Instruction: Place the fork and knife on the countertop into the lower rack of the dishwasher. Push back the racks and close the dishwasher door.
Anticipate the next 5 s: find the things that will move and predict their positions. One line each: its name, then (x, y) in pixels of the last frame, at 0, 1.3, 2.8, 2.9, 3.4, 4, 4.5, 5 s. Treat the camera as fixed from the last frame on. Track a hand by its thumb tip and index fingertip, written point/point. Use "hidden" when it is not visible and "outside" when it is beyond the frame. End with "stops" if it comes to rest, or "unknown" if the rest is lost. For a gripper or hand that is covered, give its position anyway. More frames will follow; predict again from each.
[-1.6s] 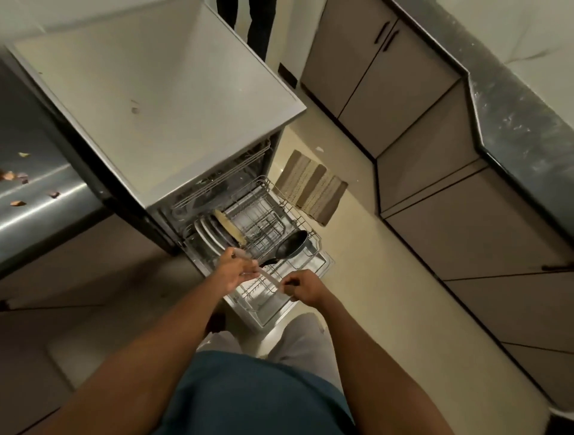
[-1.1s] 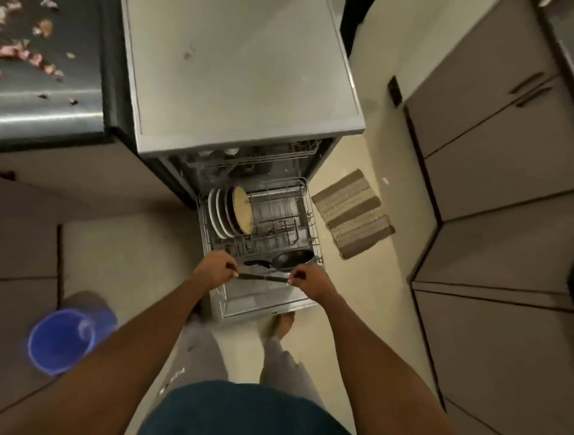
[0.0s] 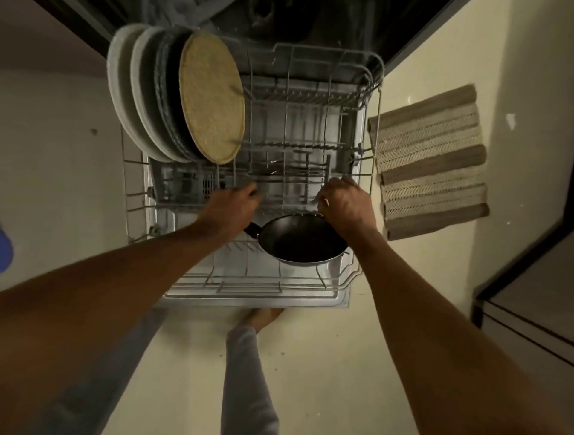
lower wire dishwasher rack: (256, 170) (256, 170) (247, 134) (249, 125) (252, 88) (244, 19) outside outside
left hand: (239, 216)/(246, 206) (219, 201)/(232, 195) (221, 254)/(232, 242) (223, 246)/(235, 232) (217, 250)/(236, 210) (226, 164)/(240, 114) (241, 97)/(242, 46) (238, 75)/(242, 21)
right hand: (320, 199)/(323, 198) (334, 210)/(326, 201) (280, 264)/(270, 252) (281, 254)/(270, 244) (281, 222)/(274, 205) (285, 145)/(278, 133) (289, 69)/(282, 62) (289, 42)/(284, 18)

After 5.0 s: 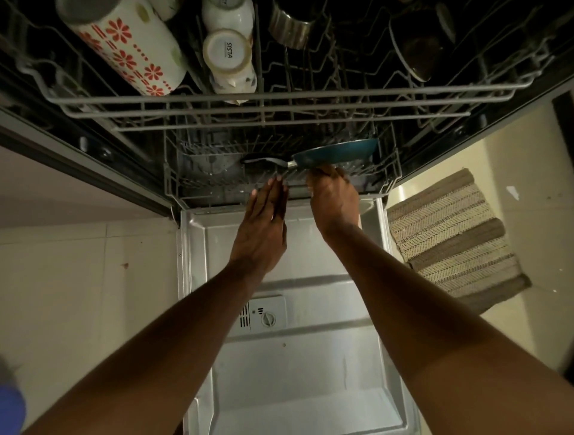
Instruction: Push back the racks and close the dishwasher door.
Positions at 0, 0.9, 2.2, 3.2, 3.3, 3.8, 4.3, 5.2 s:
steel dishwasher door: (294, 323) (294, 323) (291, 318) (310, 346) (320, 355) (335, 339) (356, 171) (362, 60)
left hand: (278, 219)/(280, 181) (281, 233)/(284, 189) outside outside outside outside unknown
right hand: (320, 188)/(312, 170) (311, 211)/(314, 172) (331, 427)/(320, 425) outside outside outside unknown

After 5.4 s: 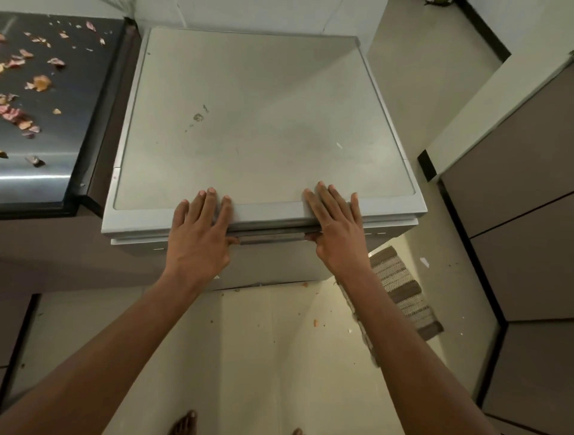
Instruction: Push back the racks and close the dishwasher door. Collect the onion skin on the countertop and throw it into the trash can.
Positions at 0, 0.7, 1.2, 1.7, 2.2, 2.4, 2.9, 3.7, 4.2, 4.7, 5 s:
left hand: (233, 240)/(223, 198) (240, 240)/(228, 183) (241, 239)/(229, 185) (249, 230)/(228, 179) (177, 168)/(138, 123) (131, 42)/outside outside outside outside (132, 49)/(123, 37) (148, 148)/(141, 130)
right hand: (312, 234)/(313, 188) (328, 228)/(315, 191) (328, 219)/(315, 192) (320, 232)/(315, 192) (299, 174)/(307, 116) (250, 87)/(262, 22) outside outside outside (191, 59)/(188, 23) (219, 130)/(226, 94)

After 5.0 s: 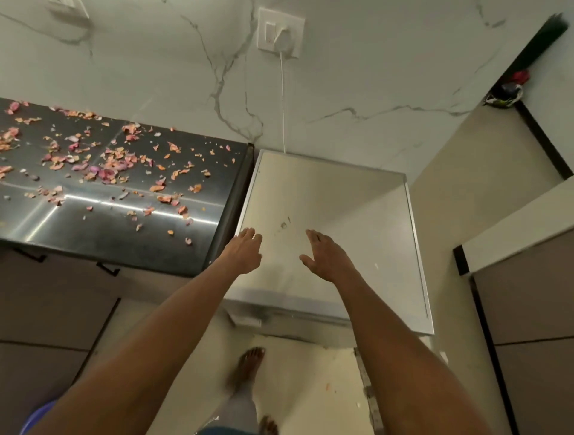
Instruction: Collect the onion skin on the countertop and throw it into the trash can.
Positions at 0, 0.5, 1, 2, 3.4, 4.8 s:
left hand: (258, 255)/(255, 240) (232, 326)/(247, 290) (236, 328)/(239, 290) (234, 309)/(241, 288) (253, 311)/(237, 286) (250, 310)/(239, 285)
right hand: (302, 255)/(310, 230) (279, 340)/(291, 287) (272, 331)/(292, 286) (279, 324)/(291, 290) (281, 325)/(291, 290) (294, 325)/(291, 289)

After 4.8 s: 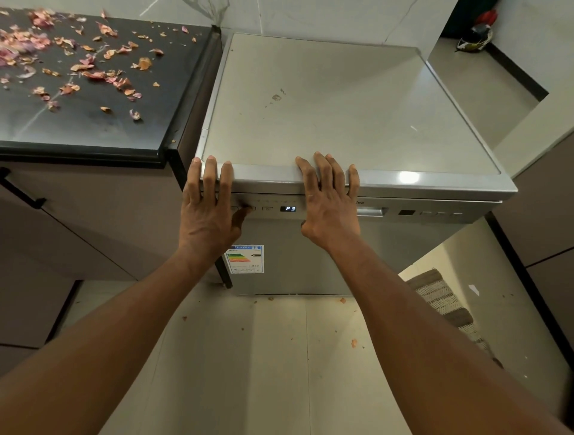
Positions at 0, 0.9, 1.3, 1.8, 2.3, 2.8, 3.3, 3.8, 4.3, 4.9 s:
left hand: (247, 208)/(224, 165) (247, 215)/(226, 166) (247, 226)/(226, 164) (204, 323)/(199, 268) (60, 407)/(103, 295) outside/(12, 257) (26, 181)/(52, 176) (32, 124)/(42, 122) (25, 135)/(62, 117) outside/(11, 73)
right hand: (315, 221)/(304, 157) (318, 224)/(309, 154) (306, 232)/(314, 159) (352, 340)/(340, 275) (242, 427)/(273, 314) (146, 316)/(183, 213) (113, 222)/(136, 164) (78, 128)/(138, 111) (96, 104)/(161, 105) (20, 77)/(58, 63)

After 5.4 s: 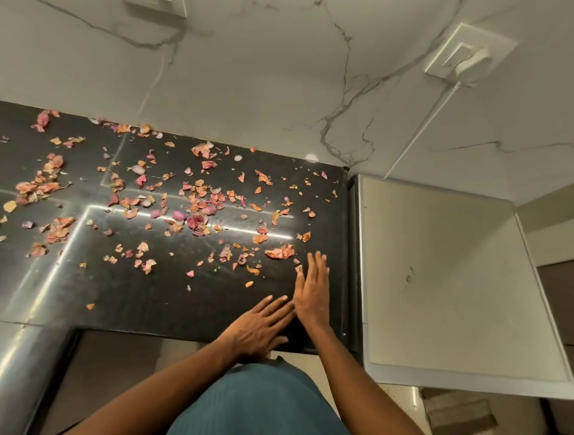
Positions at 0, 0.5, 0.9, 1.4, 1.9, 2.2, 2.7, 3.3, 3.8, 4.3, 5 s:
onion skins: (197, 209) (196, 210) (198, 216) (208, 215) (204, 214) (209, 216) (202, 208) (209, 213) (209, 213) (214, 211) (206, 216)
left hand: (287, 333)/(294, 305) (246, 276)/(235, 249) (253, 295)/(240, 276) (282, 287)/(282, 260) (243, 265)/(231, 243) (284, 286)/(278, 261) (251, 238)/(238, 213) (279, 278)/(272, 233) (262, 279)/(271, 232) stops
right hand: (301, 271)/(312, 255) (278, 267)/(296, 245) (241, 244)/(249, 222) (311, 256)/(328, 239) (241, 242)/(246, 218) (291, 240)/(297, 217) (286, 217)/(306, 200) (308, 206)/(321, 188) (303, 202)/(324, 186) (259, 206)/(260, 185) (277, 186)/(294, 168)

